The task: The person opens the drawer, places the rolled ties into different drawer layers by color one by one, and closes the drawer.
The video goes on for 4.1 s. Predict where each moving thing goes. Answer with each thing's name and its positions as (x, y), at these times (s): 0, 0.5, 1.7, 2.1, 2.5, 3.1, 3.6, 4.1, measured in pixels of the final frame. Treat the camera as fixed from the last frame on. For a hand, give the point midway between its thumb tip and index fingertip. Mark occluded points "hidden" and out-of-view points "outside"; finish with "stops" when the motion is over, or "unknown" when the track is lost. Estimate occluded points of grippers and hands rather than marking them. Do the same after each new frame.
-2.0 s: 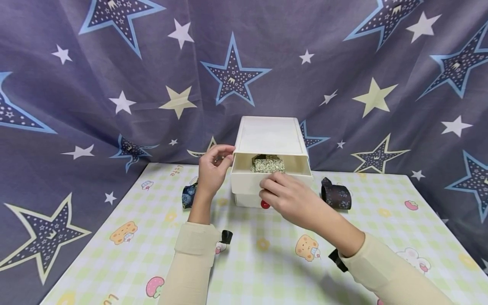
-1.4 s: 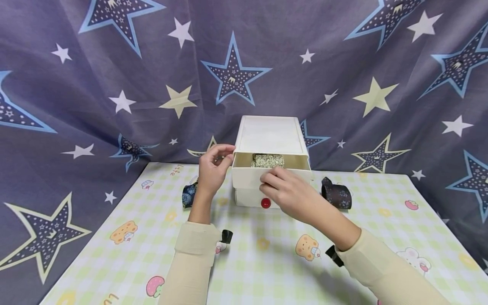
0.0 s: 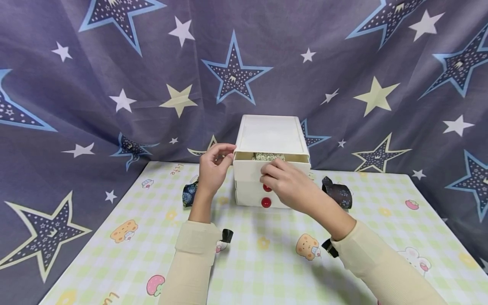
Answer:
right hand: (261, 179) (261, 177) (258, 178) (254, 171) (252, 171) (252, 171) (253, 173) (258, 181)

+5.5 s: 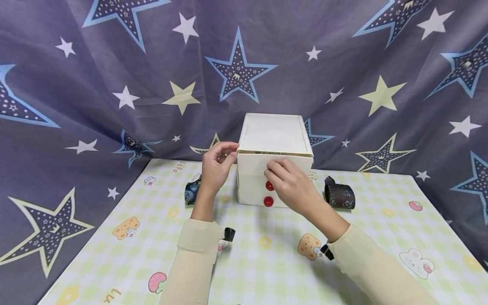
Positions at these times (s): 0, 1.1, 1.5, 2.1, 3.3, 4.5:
right hand: (262, 172) (262, 169) (261, 176) (259, 190) (262, 188) (260, 194)

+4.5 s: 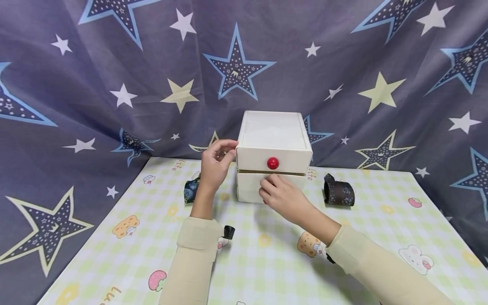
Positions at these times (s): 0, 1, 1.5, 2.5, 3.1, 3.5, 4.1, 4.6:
white middle drawer with red knob: (261, 182) (266, 184) (268, 187) (271, 192) (270, 194) (271, 196) stops
right hand: (259, 192) (261, 198) (261, 202) (261, 211) (261, 216) (261, 220) (259, 224) (259, 229)

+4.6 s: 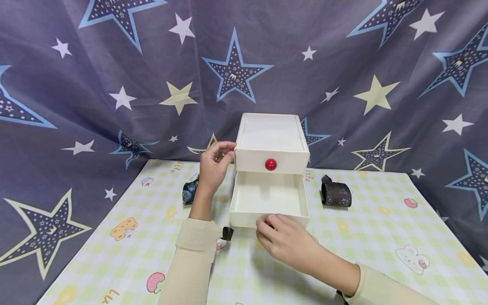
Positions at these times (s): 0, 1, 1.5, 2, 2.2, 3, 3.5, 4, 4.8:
right hand: (257, 229) (256, 236) (256, 234) (266, 226) (272, 220) (310, 191) (322, 187) (323, 190) (321, 192)

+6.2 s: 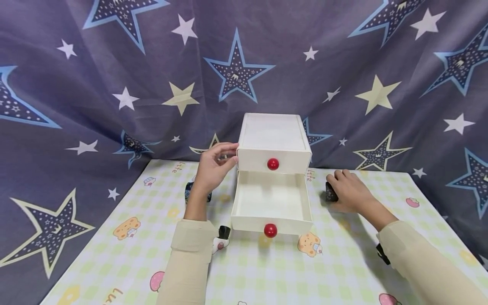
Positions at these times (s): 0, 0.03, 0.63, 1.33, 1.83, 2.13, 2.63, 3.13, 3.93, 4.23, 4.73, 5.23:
rolled dark brown floral tie: (332, 191) (332, 191) (340, 182) (348, 168) (339, 167) (335, 165) (323, 166) (299, 174) (278, 187) (275, 193) (273, 197) (275, 200)
right hand: (322, 192) (322, 192) (330, 182) (338, 168) (329, 165) (325, 164) (313, 163) (290, 174) (271, 188) (269, 194) (264, 200) (261, 199)

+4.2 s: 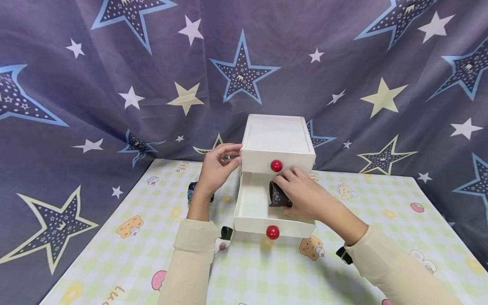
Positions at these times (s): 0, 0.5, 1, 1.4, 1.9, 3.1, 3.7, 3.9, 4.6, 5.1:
right hand: (272, 195) (267, 201) (264, 200) (265, 200) (264, 204) (259, 236) (262, 241) (263, 240) (261, 236) (261, 232)

